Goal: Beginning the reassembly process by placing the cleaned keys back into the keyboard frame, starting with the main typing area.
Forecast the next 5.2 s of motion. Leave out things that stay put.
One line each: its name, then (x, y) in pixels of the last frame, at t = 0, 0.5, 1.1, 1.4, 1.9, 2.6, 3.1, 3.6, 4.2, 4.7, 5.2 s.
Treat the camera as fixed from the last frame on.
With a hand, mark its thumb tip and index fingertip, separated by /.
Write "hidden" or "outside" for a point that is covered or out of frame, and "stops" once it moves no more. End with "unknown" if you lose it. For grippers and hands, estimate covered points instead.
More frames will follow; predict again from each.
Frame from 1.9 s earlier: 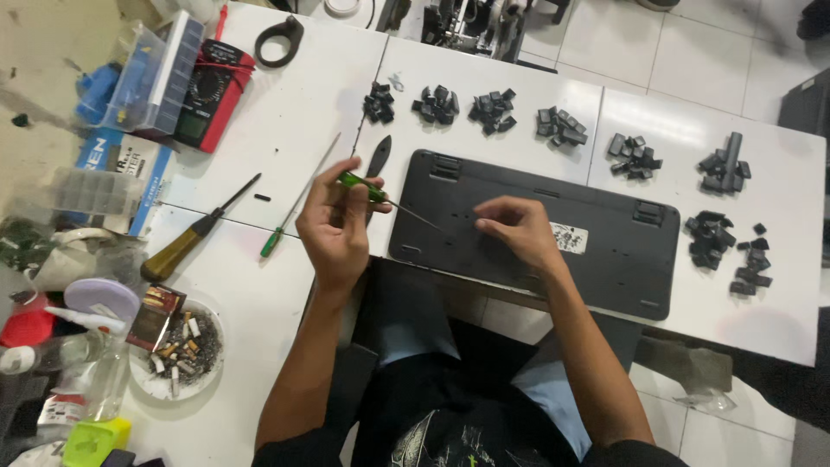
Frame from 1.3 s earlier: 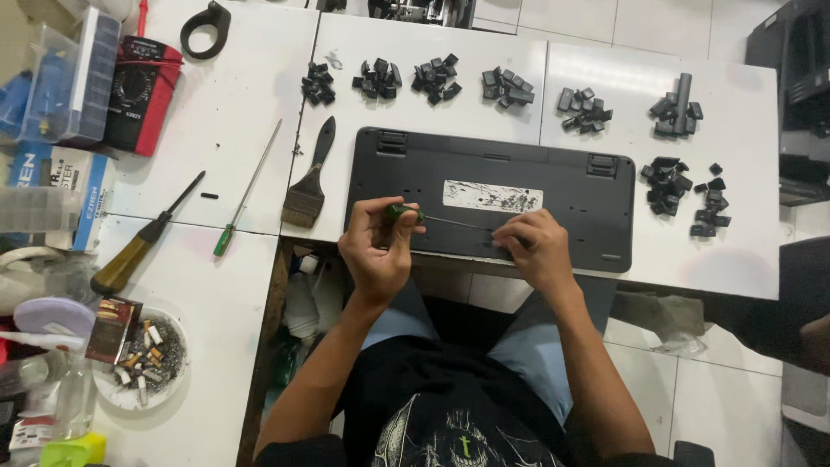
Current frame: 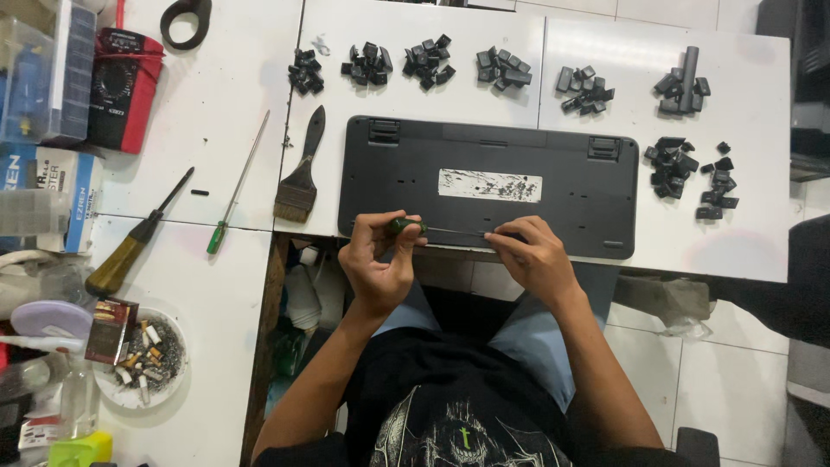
green-handled screwdriver: (425, 228) (427, 229) (492, 227) (497, 228) (505, 229) (466, 215) (481, 226) (488, 240) (490, 241) (490, 244) (485, 249)
left hand: (416, 224)/(405, 215) (417, 222)/(405, 216) (495, 231)/(515, 212) (541, 230)/(559, 212) (511, 229)/(527, 212) (474, 214)/(464, 197) (492, 225)/(490, 211) (496, 240)/(493, 226) (498, 246)/(496, 235) (498, 250)/(494, 237) (493, 252)/(488, 239)
right hand: (494, 240)/(489, 240) (496, 240)/(489, 240) (500, 236)/(493, 228) (518, 234)/(531, 256) (493, 231)/(492, 234) (495, 231)/(486, 232) (495, 234)/(486, 229) (495, 240)/(494, 228) (493, 235)/(493, 221) stops

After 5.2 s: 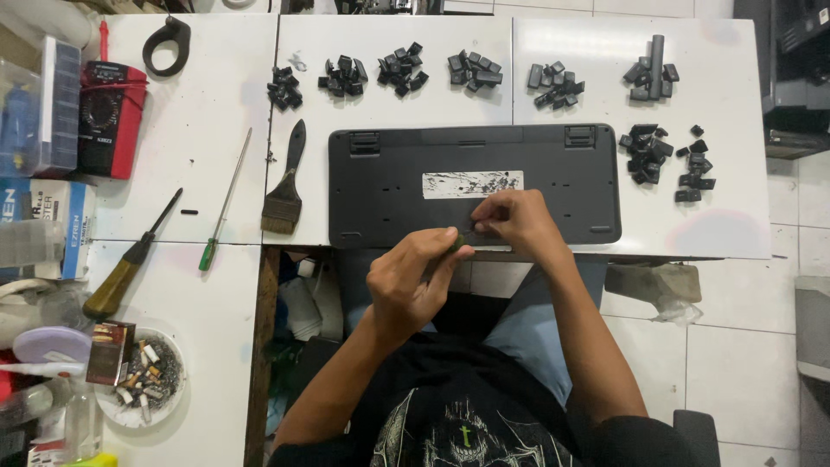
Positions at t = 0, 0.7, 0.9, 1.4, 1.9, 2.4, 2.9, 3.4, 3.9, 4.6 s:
green-handled screwdriver: (458, 243) (396, 218) (401, 214) (406, 215) (443, 233) (485, 239) hidden hidden hidden hidden
left hand: (466, 246)/(459, 233) (372, 215)/(357, 208) (370, 209)/(354, 203) (379, 210)/(362, 206) (465, 232)/(442, 229) (500, 235)/(494, 228) (491, 223)/(524, 209) (522, 237)/(530, 202) (517, 234)/(533, 209) (516, 231)/(545, 227)
right hand: (477, 229)/(476, 219) (479, 224)/(486, 219) (485, 227)/(496, 207) (485, 225)/(496, 209) (476, 238)/(469, 219) (480, 241)/(478, 225) (501, 234)/(499, 234) (491, 228)/(503, 212) (500, 220)/(506, 233) (504, 246)/(501, 211)

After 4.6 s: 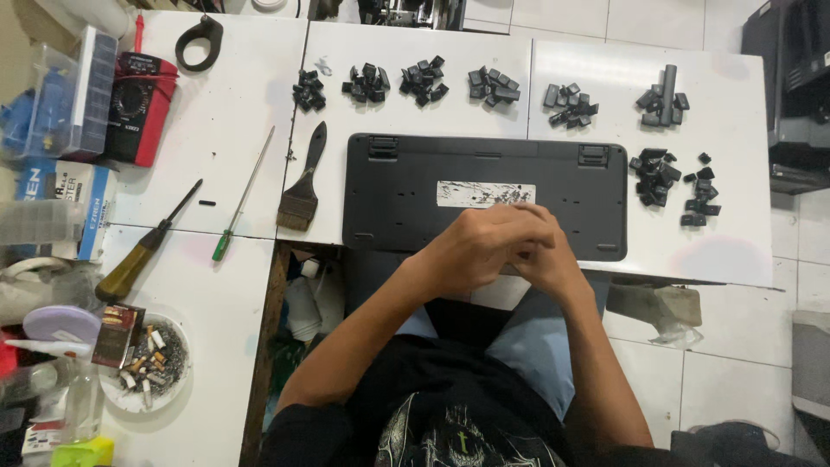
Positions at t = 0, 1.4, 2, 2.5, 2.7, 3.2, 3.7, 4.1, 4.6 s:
green-handled screwdriver: hidden (274, 221) (278, 201) (291, 204) (275, 205) (283, 175) (299, 156) (309, 154) hidden
left hand: (530, 239)/(559, 237) (221, 207)/(233, 202) (186, 206)/(196, 195) (228, 202)/(231, 194) (248, 195)/(245, 192) (304, 162)/(285, 157) (323, 146)/(305, 140) (332, 148)/(319, 124) (338, 153)/(324, 137)
right hand: (512, 256)/(511, 222) (307, 159)/(306, 157) (384, 182)/(386, 169) (390, 188)/(393, 175) (377, 191)/(375, 177) (362, 181)/(361, 178) (375, 177)/(371, 180) stops

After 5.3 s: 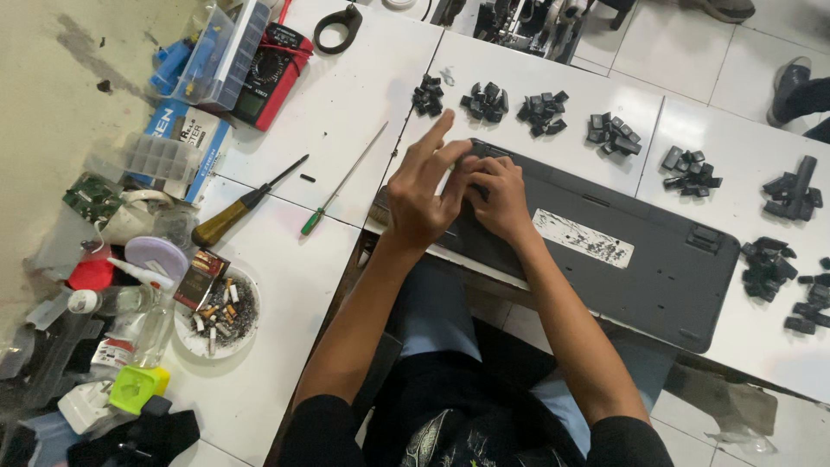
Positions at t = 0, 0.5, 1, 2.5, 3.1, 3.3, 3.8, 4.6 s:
green-handled screwdriver: hidden (456, 155) hidden (551, 132) (485, 288) (494, 288) (502, 301) (499, 293)
left hand: (472, 157)/(472, 144) (470, 151)/(463, 133) (456, 154)/(468, 141) (491, 174)/(501, 172) (483, 266)/(477, 274) (476, 276)/(477, 279) (488, 287)/(488, 293) (479, 271)/(480, 282)
right hand: (465, 191)/(464, 188) (463, 184)/(464, 181) (399, 141)/(396, 142) (515, 151)/(517, 150) (541, 299)/(543, 298) (569, 315)/(576, 307) (582, 324)/(588, 318) (575, 318)/(589, 306)

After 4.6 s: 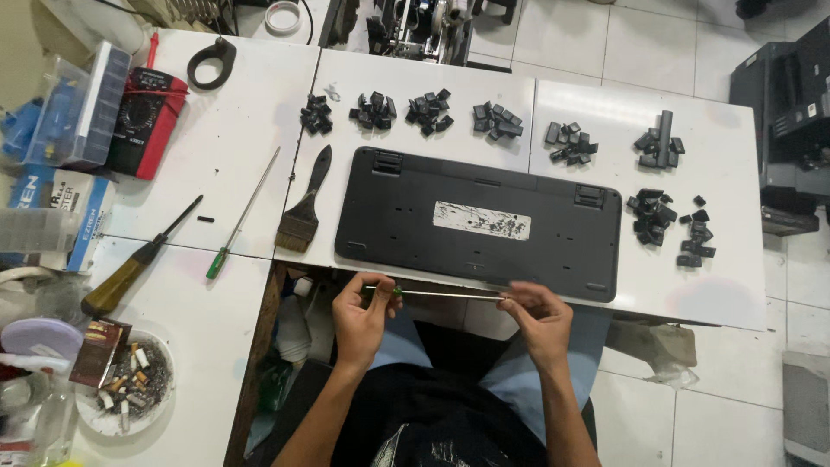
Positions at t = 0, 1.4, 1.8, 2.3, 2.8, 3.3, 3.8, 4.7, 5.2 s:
green-handled screwdriver: (418, 293) hidden hidden hidden (428, 209) (425, 207) (424, 205) stops
left hand: (389, 276)/(395, 287) (504, 199)/(500, 185) (495, 194)/(513, 179) (452, 195)/(461, 175) (411, 210)/(398, 190) (410, 205)/(393, 183) (404, 201)/(385, 177) (403, 200)/(384, 177) (413, 197)/(395, 179)
right hand: (497, 301)/(507, 286) (487, 226)/(488, 235) (483, 217)/(482, 217) (478, 224)/(478, 223) (505, 209)/(499, 213) (508, 210)/(503, 212) (506, 213)/(503, 212) (505, 215)/(501, 214) (486, 222)/(486, 219)

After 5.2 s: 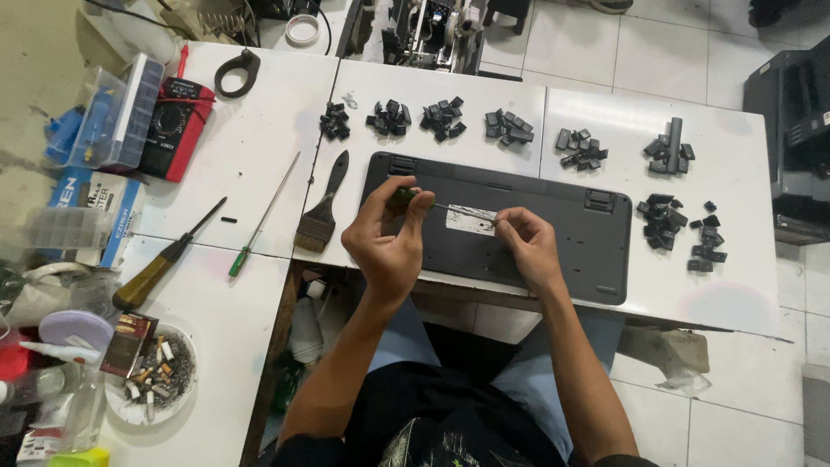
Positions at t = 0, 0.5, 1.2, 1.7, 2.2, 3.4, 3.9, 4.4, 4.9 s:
green-handled screwdriver: (433, 204) (474, 194) hidden hidden hidden hidden (255, 226) (246, 215) (290, 198)
left hand: (429, 195)/(412, 179) (496, 189)/(489, 172) (510, 199)/(538, 177) (524, 198)/(537, 177) (540, 205)/(541, 185) (524, 218)/(541, 207) (224, 209)/(221, 199) (208, 201)/(206, 195) (249, 201)/(238, 200)
right hand: (497, 223)/(497, 220) (489, 223)/(489, 223) (493, 218)/(490, 222) (503, 207)/(508, 212) (500, 201)/(504, 197) (511, 228)/(512, 217) (319, 186)/(313, 178) (310, 179)/(311, 177) (409, 189)/(412, 177)

